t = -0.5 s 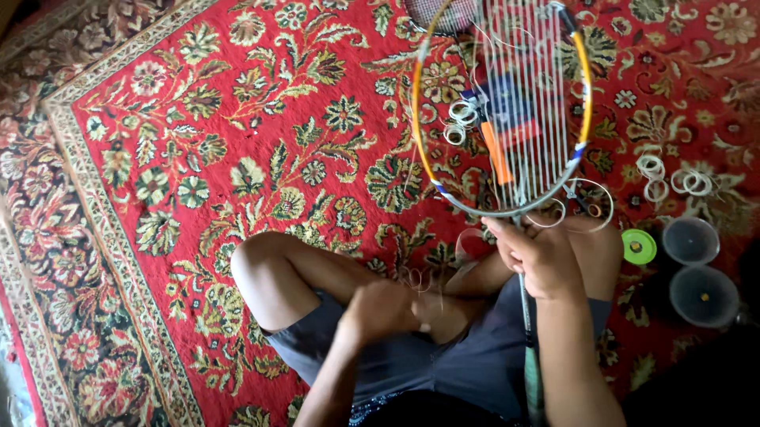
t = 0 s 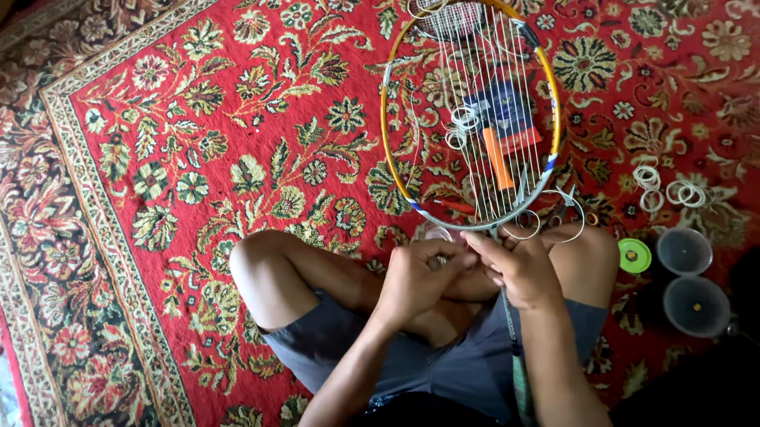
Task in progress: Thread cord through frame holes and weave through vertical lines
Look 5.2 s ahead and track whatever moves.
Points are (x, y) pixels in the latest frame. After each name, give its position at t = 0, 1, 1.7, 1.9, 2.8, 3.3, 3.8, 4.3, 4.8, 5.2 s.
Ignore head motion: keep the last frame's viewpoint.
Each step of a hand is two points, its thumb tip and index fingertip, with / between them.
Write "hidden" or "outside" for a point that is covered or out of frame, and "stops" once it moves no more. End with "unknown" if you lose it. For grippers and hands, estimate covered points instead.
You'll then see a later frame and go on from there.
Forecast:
orange-framed badminton racket: (492, 225) (492, 227) (483, 234) (484, 236) (480, 234) (475, 239) (479, 239) (481, 243) (480, 245) (467, 245)
white racket string: (442, 243) (435, 246) (446, 247) (447, 248) (446, 253) (444, 257) (448, 249) (445, 267) (449, 258) (446, 254)
left hand: (472, 262)/(468, 255) (423, 247)/(426, 238) (451, 248)/(451, 245) (451, 250)/(451, 247) (447, 251)/(445, 242) (454, 246)/(450, 247) (451, 247)/(445, 248) (450, 256)/(445, 255) (450, 256)/(443, 256) (450, 249)/(444, 254)
right hand: (468, 236)/(479, 250) (486, 243)/(478, 239) (474, 255)/(456, 241) (474, 255)/(458, 240) (468, 256)/(457, 233) (462, 261)/(452, 252) (456, 253)/(451, 245) (457, 257)/(458, 254) (461, 265)/(457, 252) (461, 258)/(452, 241)

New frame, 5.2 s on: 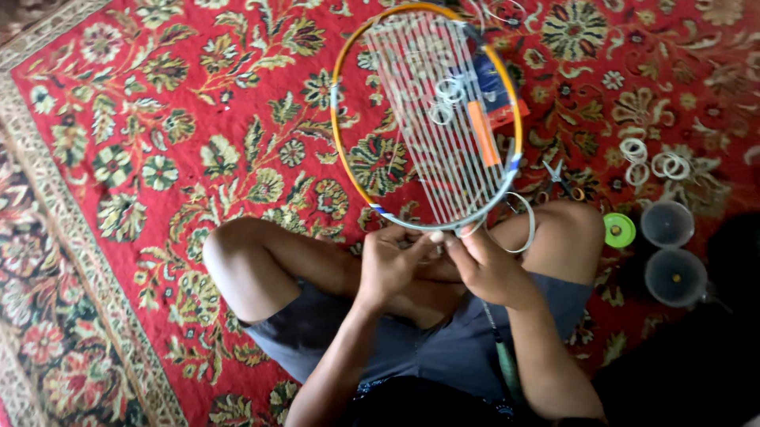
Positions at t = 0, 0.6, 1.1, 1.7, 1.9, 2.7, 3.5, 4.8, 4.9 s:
orange-framed badminton racket: (456, 225) (426, 222) (434, 222) (434, 222) (434, 222) (434, 222) (434, 222) (442, 200) (450, 201)
white racket string: (435, 240) (414, 219) (427, 165) (415, 158) (401, 157) (398, 159) (400, 229) (424, 208) (430, 214)
large black-handled scissors: (505, 180) (505, 180) (511, 167) (523, 138) (455, 158) (440, 144) (489, 175) stops
left hand: (439, 234)/(432, 239) (417, 215)/(416, 212) (425, 171)/(425, 173) (410, 166)/(408, 160) (404, 165)/(400, 157) (396, 163)/(398, 162) (411, 247)/(414, 246) (427, 212)/(430, 212) (437, 218)/(437, 219)
right hand: (450, 242)/(441, 225) (436, 218)/(448, 230) (530, 160)/(534, 165) (513, 166)/(515, 164) (452, 190)/(456, 182) (450, 184)/(462, 182) (431, 248)/(445, 269) (424, 207)/(454, 206) (435, 211)/(441, 214)

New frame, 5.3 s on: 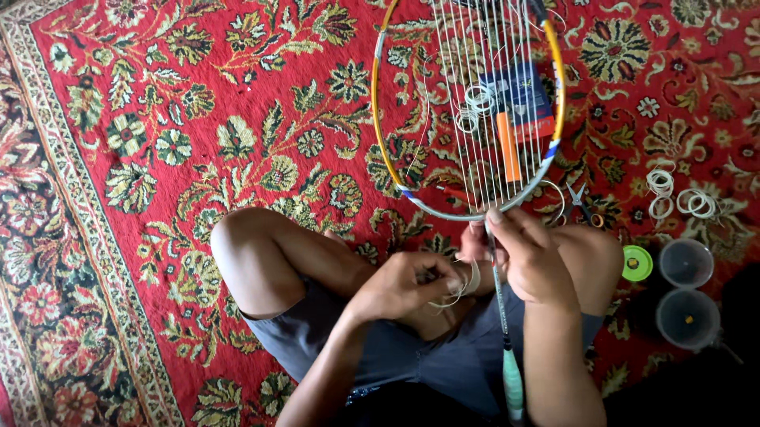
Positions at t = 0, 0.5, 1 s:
white racket string: (461, 282) (457, 248) (459, 250)
left hand: (457, 287)/(461, 283) (457, 238)/(456, 233) (460, 237)/(458, 230)
right hand: (492, 215)/(479, 228) (471, 249)/(472, 245) (472, 249)/(470, 245)

